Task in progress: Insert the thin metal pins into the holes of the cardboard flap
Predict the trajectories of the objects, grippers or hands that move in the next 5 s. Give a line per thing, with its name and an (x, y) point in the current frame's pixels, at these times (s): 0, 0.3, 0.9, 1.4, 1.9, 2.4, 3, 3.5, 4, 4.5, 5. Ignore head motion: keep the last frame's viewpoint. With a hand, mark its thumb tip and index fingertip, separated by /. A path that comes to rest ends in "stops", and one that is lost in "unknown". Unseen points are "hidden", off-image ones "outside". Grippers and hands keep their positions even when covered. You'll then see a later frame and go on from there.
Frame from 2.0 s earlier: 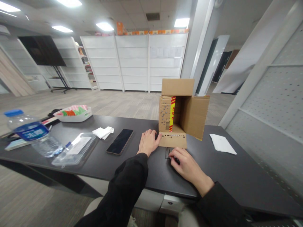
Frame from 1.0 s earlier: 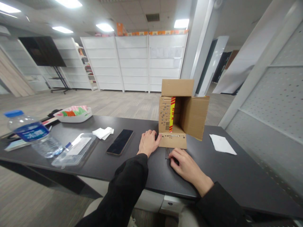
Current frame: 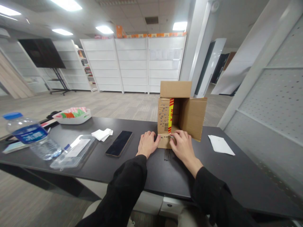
thin metal pin: hidden hidden hidden hidden hidden hidden hidden hidden (169, 136) (172, 136) (174, 152)
right hand: (173, 139)/(171, 137) (172, 139)/(170, 138) (172, 139)/(170, 138) (172, 139)/(170, 138) (172, 139)/(171, 137) (172, 138)/(171, 137) (171, 136)/(171, 137) (172, 137)/(172, 138) (170, 137)/(170, 138) (175, 136)/(173, 136) (177, 156)/(174, 157)

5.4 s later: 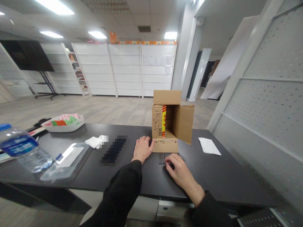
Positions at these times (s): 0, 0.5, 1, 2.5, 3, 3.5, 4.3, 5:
right hand: (168, 162)/(166, 165) (167, 163)/(165, 164) (167, 163)/(164, 165) (167, 144)/(165, 142) (165, 143)/(164, 140) stops

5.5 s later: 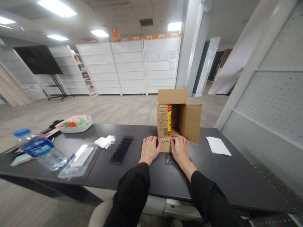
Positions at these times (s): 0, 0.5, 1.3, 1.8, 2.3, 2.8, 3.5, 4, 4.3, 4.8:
left hand: (160, 141)/(158, 140) (160, 141)/(158, 140) (147, 140)/(145, 136) (130, 147)/(122, 141) (134, 145)/(125, 138) (155, 148)/(154, 147) (135, 148)/(126, 141) (130, 155)/(121, 146) (129, 142)/(127, 148) (126, 144)/(127, 146)

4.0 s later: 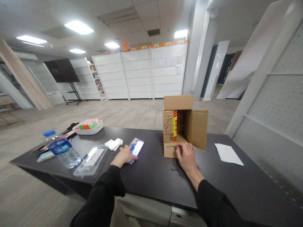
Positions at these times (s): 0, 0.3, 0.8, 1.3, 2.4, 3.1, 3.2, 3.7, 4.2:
smartphone: (134, 150) (134, 151) (134, 152) (139, 141) (145, 142) stops
left hand: (137, 158)/(128, 149) (135, 145)/(133, 151) (133, 146)/(134, 149) (137, 145)/(143, 139) (152, 155)/(145, 141) (152, 154)/(144, 140) (150, 153)/(144, 139) (147, 149)/(143, 139) (147, 150)/(142, 140)

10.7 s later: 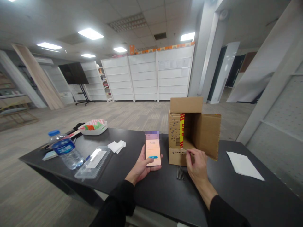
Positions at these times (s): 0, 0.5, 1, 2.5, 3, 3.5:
left hand: (155, 160)/(149, 144) (156, 159)/(150, 144) (155, 160)/(150, 144) (151, 157)/(149, 143) (148, 151)/(151, 144) (142, 145)/(153, 144)

